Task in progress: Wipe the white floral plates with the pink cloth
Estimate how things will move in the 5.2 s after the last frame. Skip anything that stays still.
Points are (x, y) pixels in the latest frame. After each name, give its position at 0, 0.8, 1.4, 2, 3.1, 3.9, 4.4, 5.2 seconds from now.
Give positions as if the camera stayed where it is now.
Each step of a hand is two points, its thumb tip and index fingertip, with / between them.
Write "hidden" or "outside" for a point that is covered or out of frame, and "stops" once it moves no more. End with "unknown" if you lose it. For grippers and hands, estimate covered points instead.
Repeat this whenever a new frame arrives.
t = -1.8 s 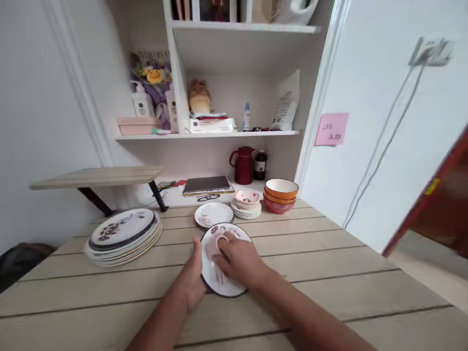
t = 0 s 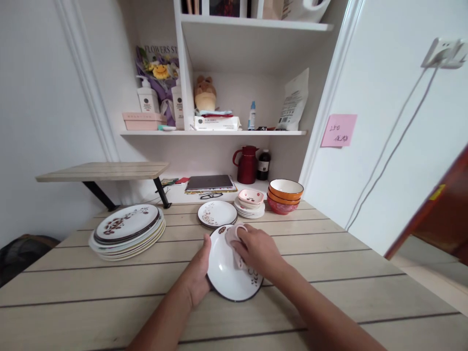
pink cloth: (237, 247) (230, 253) (233, 286) (262, 280) (233, 240) (222, 252) (266, 288) (261, 272)
right hand: (235, 242)/(238, 243) (228, 250)/(231, 250) (226, 282)/(228, 279) (260, 274)/(262, 273) (235, 237)/(235, 238) (221, 249)/(223, 250) (260, 279)/(258, 278) (259, 262)/(258, 263)

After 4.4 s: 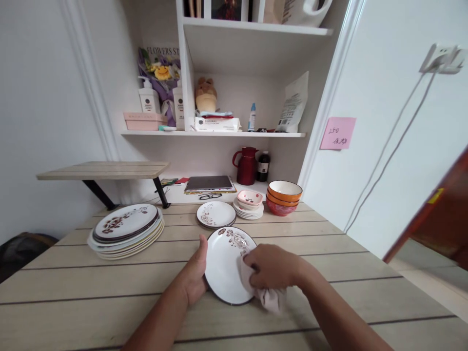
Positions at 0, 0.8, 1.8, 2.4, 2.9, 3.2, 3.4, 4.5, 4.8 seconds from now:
pink cloth: (263, 289) (259, 273) (256, 302) (244, 253) (224, 286) (246, 262) (260, 288) (228, 296) (234, 265)
right hand: (258, 280)/(256, 279) (257, 262)/(255, 263) (244, 296)/(246, 290) (246, 242)/(246, 245) (215, 272)/(218, 272) (243, 248)/(244, 250) (249, 267)/(249, 269) (216, 283)/(223, 281) (229, 252)/(232, 253)

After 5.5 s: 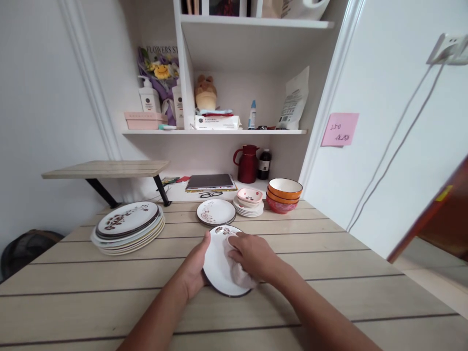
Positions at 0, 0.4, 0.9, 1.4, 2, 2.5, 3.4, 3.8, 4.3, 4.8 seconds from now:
pink cloth: (239, 267) (223, 267) (263, 298) (245, 255) (222, 250) (255, 294) (248, 301) (231, 249) (227, 249) (216, 261)
right hand: (234, 252)/(236, 255) (219, 258)/(222, 259) (248, 284)/(248, 282) (242, 240)/(242, 242) (221, 240)/(222, 241) (243, 276)/(243, 275) (228, 281)/(235, 280) (236, 233)/(236, 240) (228, 264)/(229, 252) (224, 270)/(217, 268)

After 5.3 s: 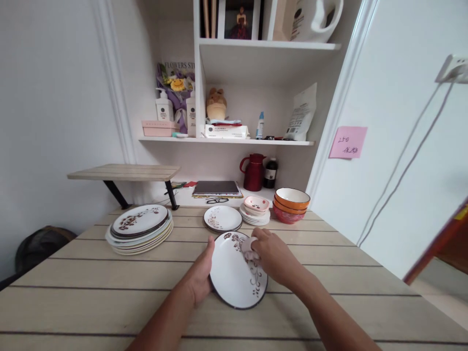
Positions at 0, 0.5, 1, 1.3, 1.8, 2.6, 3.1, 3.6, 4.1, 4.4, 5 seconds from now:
pink cloth: (250, 251) (224, 260) (238, 258) (244, 240) (223, 281) (226, 283) (256, 269) (228, 260) (257, 280) (223, 277) (257, 299)
right hand: (261, 253)/(255, 257) (232, 268)/(227, 265) (244, 264)/(243, 264) (246, 247)/(244, 238) (229, 281)/(225, 277) (232, 276)/(230, 272) (263, 268)/(257, 266) (236, 261)/(230, 258) (260, 282)/(255, 276) (232, 281)/(226, 276) (256, 293)/(250, 287)

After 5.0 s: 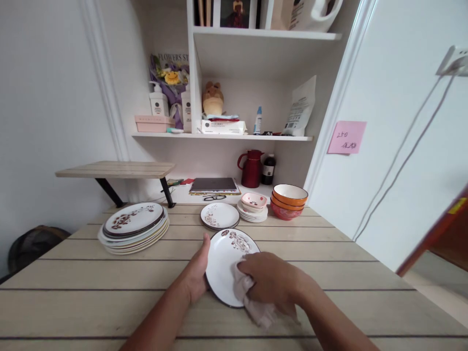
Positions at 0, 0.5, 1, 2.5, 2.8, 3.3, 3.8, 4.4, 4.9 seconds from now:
pink cloth: (254, 297) (238, 249) (223, 266) (228, 271) (238, 252) (222, 270) (254, 280) (227, 257) (249, 298)
left hand: (212, 235)/(234, 245) (213, 235)/(234, 243) (215, 235)/(234, 244) (215, 235)/(233, 245) (219, 237)/(236, 247) stops
right hand: (253, 291)/(247, 284) (246, 249)/(244, 246) (230, 264)/(228, 259) (237, 271)/(231, 266) (242, 247)/(242, 241) (231, 265)/(227, 261) (264, 273)/(258, 273) (236, 255)/(234, 252) (254, 295)/(251, 289)

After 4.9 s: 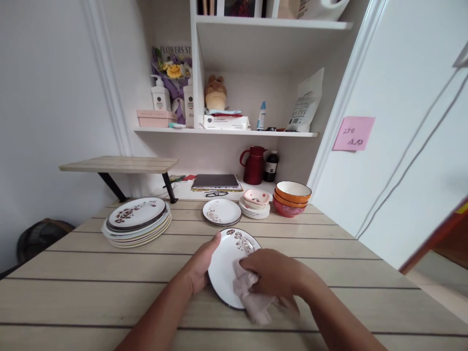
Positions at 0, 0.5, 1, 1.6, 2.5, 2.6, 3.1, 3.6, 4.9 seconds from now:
pink cloth: (250, 292) (246, 247) (226, 252) (236, 239) (238, 249) (251, 260) (225, 271) (251, 282) (235, 252)
right hand: (255, 289)/(253, 283) (255, 244)/(249, 241) (233, 254)/(228, 255) (237, 246)/(239, 246) (247, 245)/(242, 246) (260, 254)/(252, 255) (233, 266)/(228, 264) (257, 273)/(248, 273) (242, 247)/(238, 244)

